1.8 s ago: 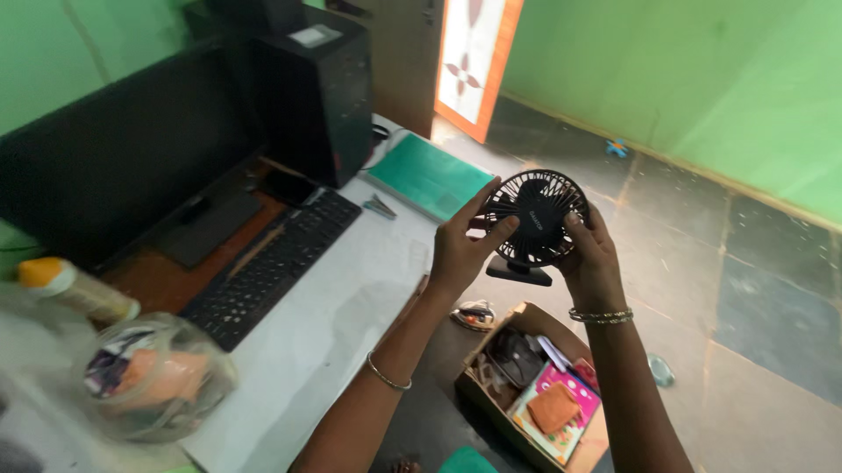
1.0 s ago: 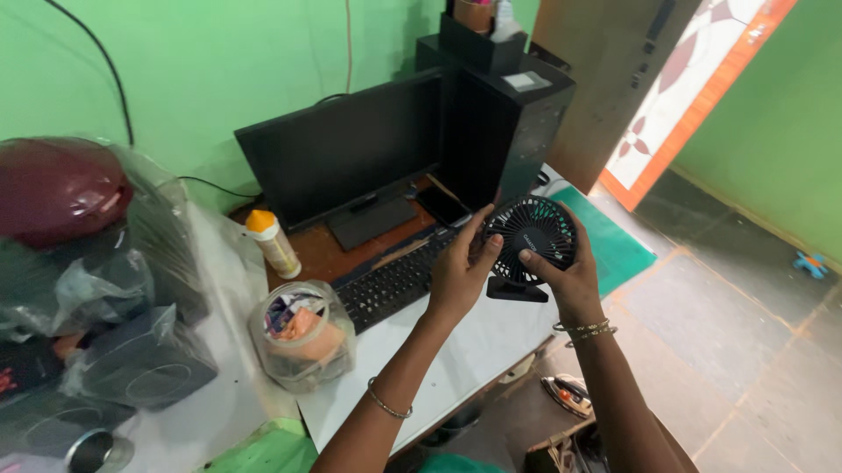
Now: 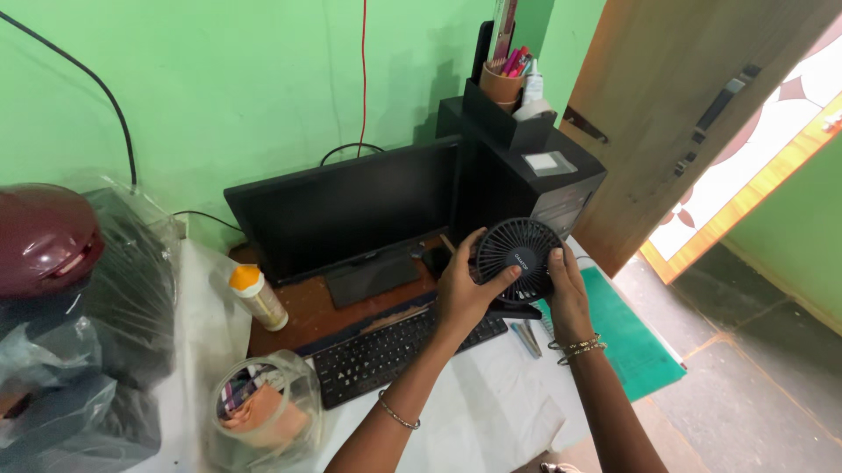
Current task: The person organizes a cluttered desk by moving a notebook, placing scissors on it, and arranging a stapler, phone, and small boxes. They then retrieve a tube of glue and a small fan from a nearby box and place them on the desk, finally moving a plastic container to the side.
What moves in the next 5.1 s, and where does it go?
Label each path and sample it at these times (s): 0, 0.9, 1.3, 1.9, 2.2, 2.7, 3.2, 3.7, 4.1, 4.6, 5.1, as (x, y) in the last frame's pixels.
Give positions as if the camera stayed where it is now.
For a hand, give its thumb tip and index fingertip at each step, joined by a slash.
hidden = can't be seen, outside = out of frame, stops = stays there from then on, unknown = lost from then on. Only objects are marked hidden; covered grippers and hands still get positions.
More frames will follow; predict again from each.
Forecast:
small black fan: (518, 263) (509, 171) (517, 149) (581, 129) (585, 134) (580, 133) (583, 134) (556, 153) (484, 215) (437, 272) (404, 283)
small clear plastic packet: (549, 163) (549, 163) (558, 164) (638, 203) (639, 209) (579, 203) (570, 207) (586, 242) (548, 304) (503, 345) (497, 352)
left hand: (520, 271)/(484, 230) (490, 186)/(456, 170) (499, 166)/(467, 154) (566, 143)/(541, 118) (572, 144)/(551, 121) (566, 142)/(544, 125) (570, 146)/(551, 122) (538, 170)/(519, 142) (470, 232)/(456, 209) (428, 282)/(419, 268) (399, 293)/(389, 277)
right hand: (560, 249)/(544, 235) (554, 177)/(583, 158) (562, 178)/(581, 182) (659, 204)/(657, 211) (654, 207)/(654, 209) (582, 192)/(588, 179) (573, 192)/(577, 185) (597, 225)/(593, 216) (558, 284)/(557, 270) (516, 344)/(516, 319) (446, 306)/(459, 283)

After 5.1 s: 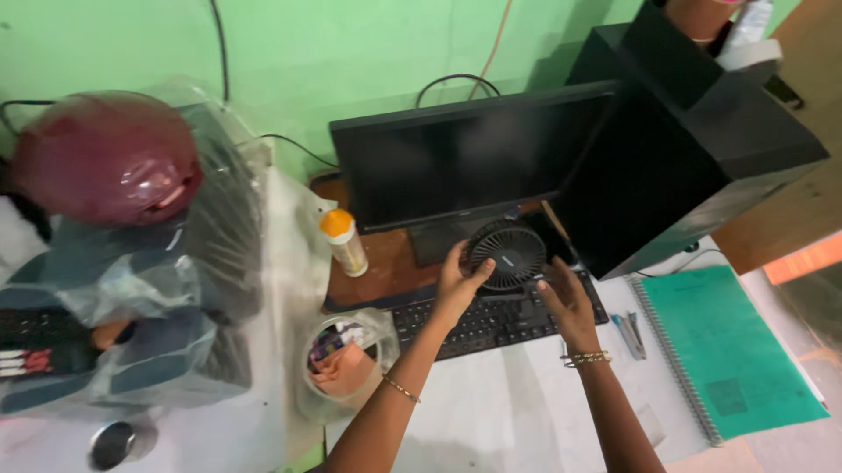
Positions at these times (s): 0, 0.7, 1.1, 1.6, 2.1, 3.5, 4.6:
small black fan: (507, 256) (419, 304) (434, 328) (500, 352) (555, 359) (535, 405) (535, 405)
clear plastic jar with packets inside: (346, 363) (346, 363) (355, 382) (375, 374) (454, 358) (362, 349) (355, 347)
bottle with orange cap: (343, 242) (343, 242) (343, 242) (343, 242) (343, 242) (343, 242) (391, 263)
left hand: (491, 263)/(476, 241) (384, 343)/(364, 289) (394, 396)/(367, 320) (411, 367)/(379, 301) (472, 349)/(439, 280) (381, 332)/(332, 267) (384, 347)/(319, 276)
right hand: (541, 286)/(555, 261) (461, 291)/(470, 268) (469, 314)/(479, 293) (531, 334)/(532, 322) (578, 358)/(569, 353) (430, 272)/(427, 264) (387, 275)/(386, 245)

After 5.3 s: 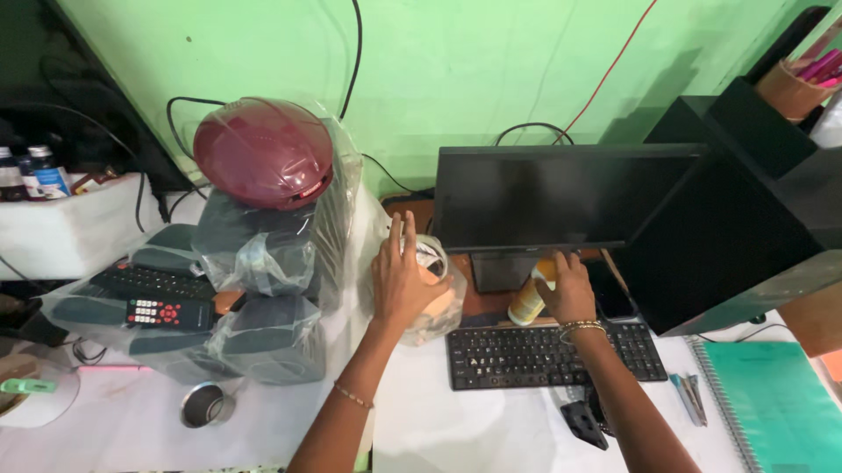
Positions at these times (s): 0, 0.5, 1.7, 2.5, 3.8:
clear plastic jar with packets inside: (422, 288) (422, 289) (419, 265) (411, 56) (415, 198)
left hand: (449, 281)/(406, 212) (455, 290)/(410, 211) (438, 260)/(403, 244) (437, 75)/(401, 58) (424, 194)/(413, 187)
right hand: (537, 282)/(554, 252) (534, 293)/(560, 243) (437, 305)/(457, 230) (445, 138)/(468, 53) (467, 201)/(476, 153)

